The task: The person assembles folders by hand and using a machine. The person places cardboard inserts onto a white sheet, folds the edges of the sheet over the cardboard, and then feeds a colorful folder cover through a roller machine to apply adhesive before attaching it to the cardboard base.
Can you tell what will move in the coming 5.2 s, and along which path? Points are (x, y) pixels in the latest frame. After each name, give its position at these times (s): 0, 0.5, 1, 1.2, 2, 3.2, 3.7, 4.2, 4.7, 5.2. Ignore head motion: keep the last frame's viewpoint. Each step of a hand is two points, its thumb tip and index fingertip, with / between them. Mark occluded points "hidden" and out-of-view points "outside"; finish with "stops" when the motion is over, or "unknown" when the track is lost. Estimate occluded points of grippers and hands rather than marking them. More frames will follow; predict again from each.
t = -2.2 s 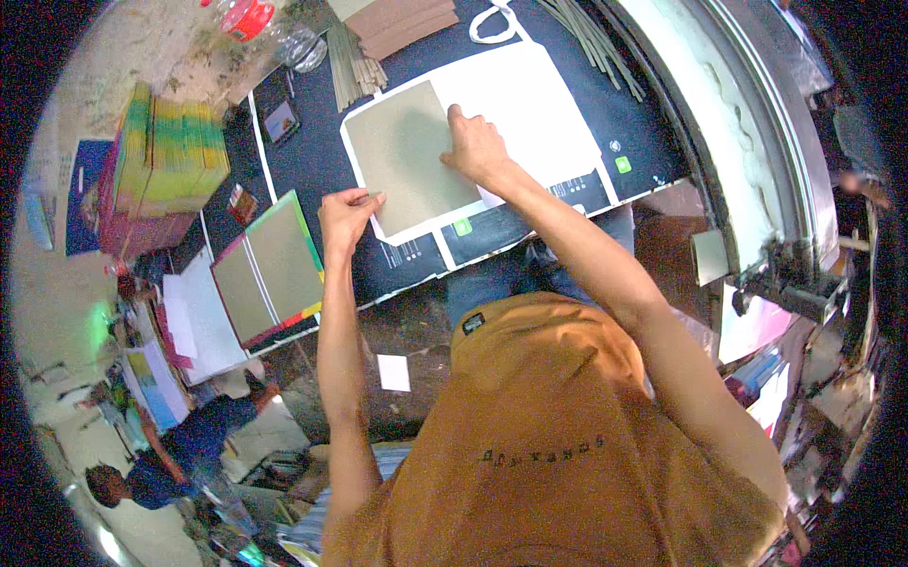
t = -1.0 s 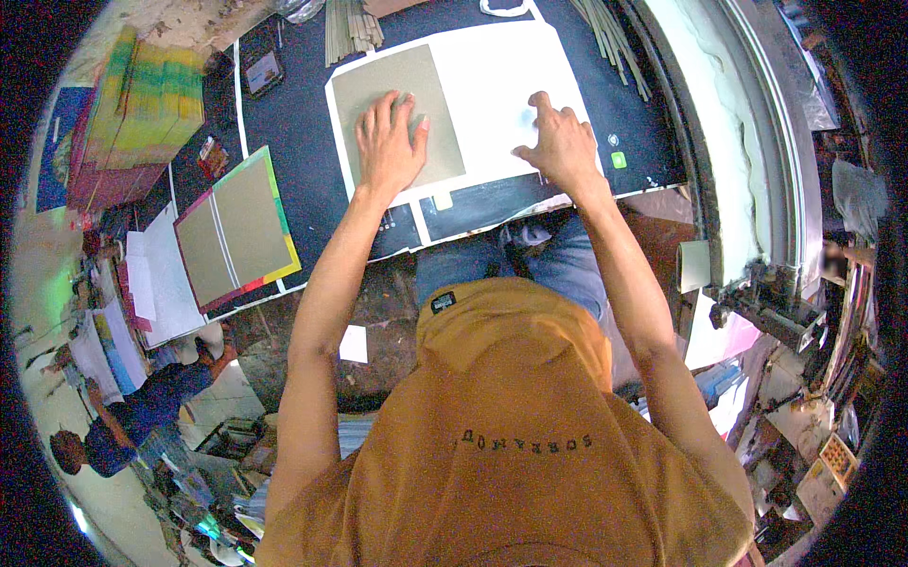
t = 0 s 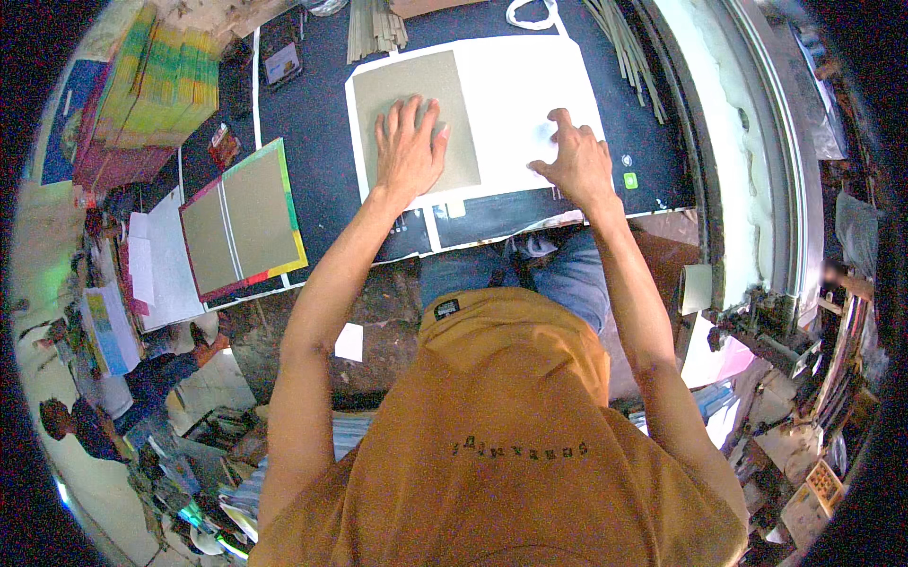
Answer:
thin cardboard spine strip: hidden hidden (311, 32) (301, 102) (473, 115) stops
left hand: (445, 133)/(434, 103) (364, 53)/(352, 51) (295, 47)/(287, 49) (278, 108)/(268, 86) (479, 115)/(473, 82) (480, 121)/(474, 80) (479, 123)/(472, 82) (486, 130)/(471, 79) stops
right hand: (539, 165)/(555, 120) (542, 171)/(565, 128) (569, 175)/(591, 146) (564, 156)/(593, 108) (484, 151)/(482, 168) (503, 216)/(497, 193) (498, 211)/(492, 190) (518, 200)/(513, 177) (519, 202)/(511, 174) (497, 218)/(490, 189)

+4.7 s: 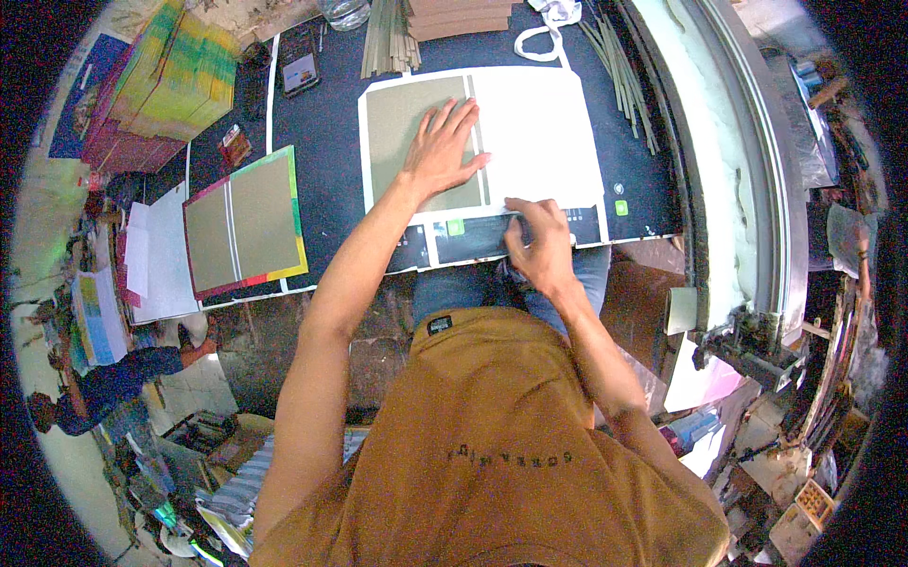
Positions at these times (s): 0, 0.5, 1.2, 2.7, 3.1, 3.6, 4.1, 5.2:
left hand: (487, 157)/(474, 107) (484, 158)/(475, 109) outside (500, 171)/(489, 124) (498, 173)/(487, 126) unknown
right hand: (515, 225)/(510, 198) (493, 239)/(488, 211) (591, 222)/(591, 197) (577, 143)/(592, 136) (573, 146)/(595, 132) (503, 124)/(539, 94) (505, 125)/(540, 93) (492, 123)/(489, 91)

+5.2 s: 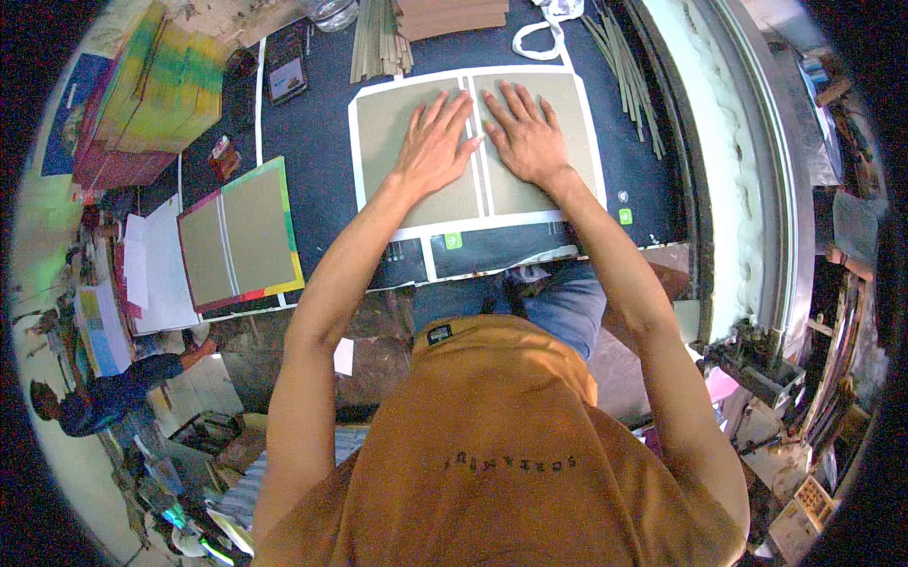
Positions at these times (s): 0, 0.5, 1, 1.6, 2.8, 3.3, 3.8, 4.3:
white cover sheet with colorful reverse: (477, 146) (479, 145) (475, 148) (483, 174) (472, 191) stops
gray cardboard panel: (414, 153) (415, 154) (414, 158) (428, 194) (411, 207) stops
thin cardboard spine strip: (477, 146) (479, 145) (475, 148) (485, 175) (473, 193) (466, 193) stops
gray cardboard panel: (535, 143) (537, 141) (535, 140) (541, 157) (530, 179) (521, 175) stops
left hand: (475, 138)/(469, 99) (478, 142)/(471, 102) (484, 157)/(465, 109) (361, 309)/(401, 290) (472, 158)/(449, 114) (453, 167)/(433, 133) (296, 84)/(267, 59) (276, 48)/(263, 40)
right hand: (491, 126)/(487, 93) (492, 127)/(488, 95) (493, 129)/(490, 94) (413, 125)/(429, 101) (510, 130)/(527, 97) (459, 148)/(467, 111) (456, 146)/(462, 117) (456, 144)/(462, 118)

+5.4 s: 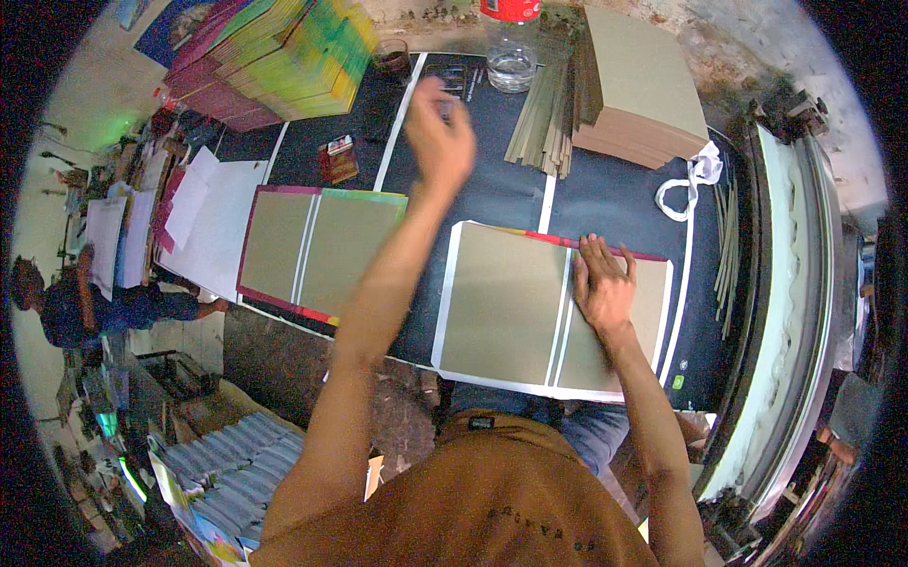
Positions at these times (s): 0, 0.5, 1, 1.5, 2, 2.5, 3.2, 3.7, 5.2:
left hand: (452, 101)/(441, 85) (562, 276)/(557, 230) (531, 288)/(510, 234) (448, 150)/(418, 92) (430, 74)/(420, 52) (579, 289)/(562, 233) (582, 293)/(561, 248) stops
right hand: (580, 261)/(584, 241) (580, 259)/(585, 235) (591, 263)/(607, 232) (624, 264)/(636, 247) (626, 265)/(637, 249) (626, 258)/(635, 246) (459, 125)/(457, 73) (459, 93)/(448, 42) (461, 106)/(443, 49)

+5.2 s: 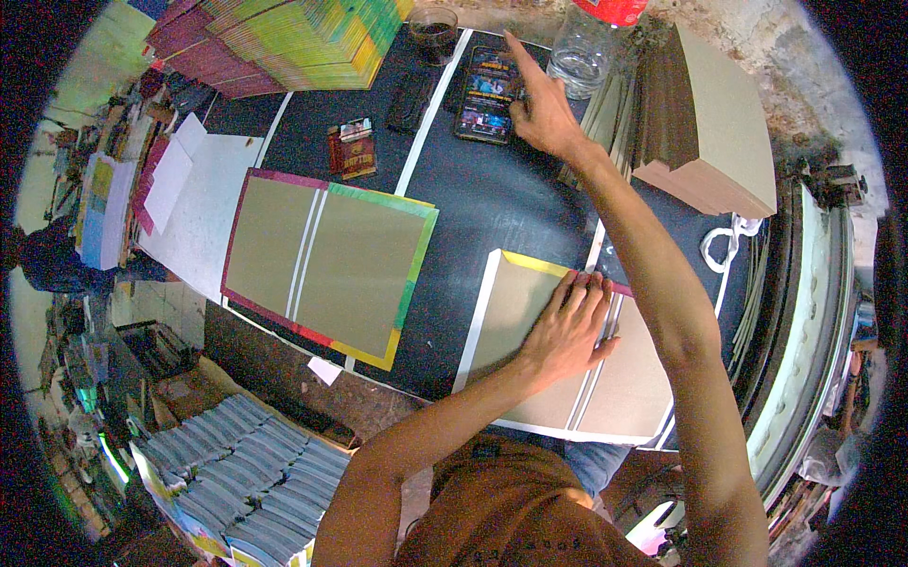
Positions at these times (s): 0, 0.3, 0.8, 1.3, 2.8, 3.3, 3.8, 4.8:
white cover sheet with colorful reverse: (596, 360) (596, 360) (596, 360) (596, 360) (590, 356) (597, 370) (604, 343) (611, 340)
gray cardboard panel: (529, 344) (529, 344) (529, 344) (529, 344) (534, 350) (545, 363) (557, 331) (573, 339)
thin cardboard spine strip: (597, 361) (597, 361) (597, 361) (597, 361) (589, 360) (597, 372) (605, 343) (610, 339)
gray cardboard panel: (643, 369) (643, 369) (643, 369) (643, 369) (628, 365) (640, 376) (645, 353) (644, 344)
left hand: (617, 338)/(603, 282) (617, 339)/(605, 282) (618, 338)/(605, 283) (596, 318)/(598, 276) (613, 300)/(617, 243) (552, 393)/(562, 328) (545, 391)/(560, 360) (622, 364)/(633, 348)
right hand: (516, 103)/(510, 33) (518, 103)/(514, 33) (522, 96)/(498, 36) (626, 310)/(647, 277) (649, 312)/(671, 290) (578, 407)/(629, 352) (587, 402)/(610, 373) (632, 362)/(656, 335)

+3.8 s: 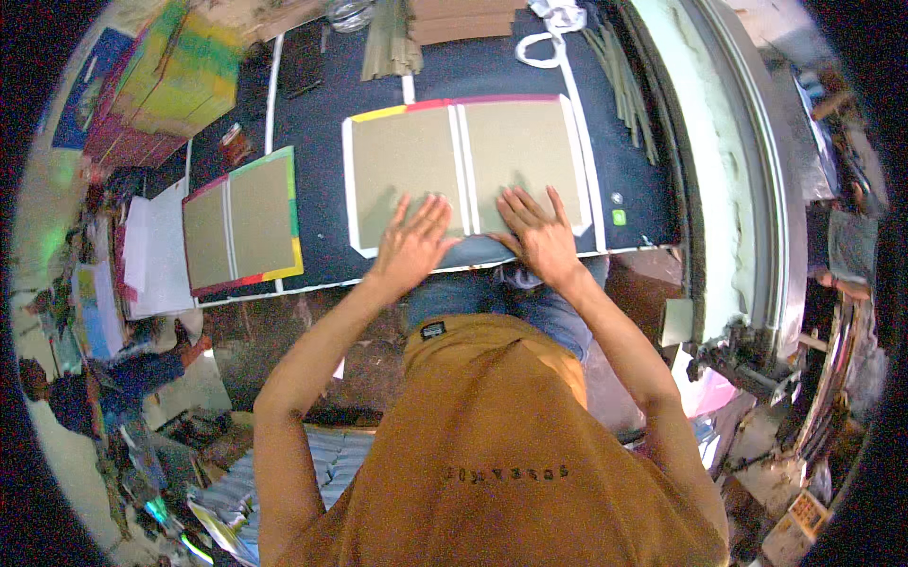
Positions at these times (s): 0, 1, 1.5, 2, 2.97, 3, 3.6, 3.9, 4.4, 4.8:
white cover sheet with colorful reverse: (464, 170) (462, 161) (462, 160) (462, 160) (467, 199) (466, 198) (474, 205) (472, 195) (477, 202) (493, 216)
gray cardboard panel: (406, 177) (406, 168) (406, 167) (406, 167) (410, 172) (409, 171) (417, 178) (418, 165) (424, 172) (438, 187)
thin cardboard spine strip: (464, 170) (461, 161) (462, 160) (462, 160) (467, 199) (466, 198) (474, 205) (472, 195) (477, 202) (493, 216)
gray cardboard panel: (522, 166) (517, 159) (520, 159) (520, 159) (517, 231) (516, 229) (525, 234) (518, 230) (523, 238) (536, 254)
left hand: (454, 247)/(449, 212) (505, 185)/(506, 167) (459, 204)/(444, 175) (475, 183)/(459, 153) (382, 233)/(336, 227) (380, 231)/(335, 226) (378, 214)/(344, 204) (348, 203)/(339, 207) (347, 200)/(340, 204) (331, 205)/(359, 210)
right hand: (497, 237)/(502, 201) (512, 178)/(522, 146) (468, 188)/(487, 149) (513, 158)/(533, 136) (492, 163)/(520, 111) (480, 158)/(506, 105) (421, 134)/(425, 91) (425, 111)/(423, 91) (416, 116)/(421, 87) (432, 139)/(436, 95)

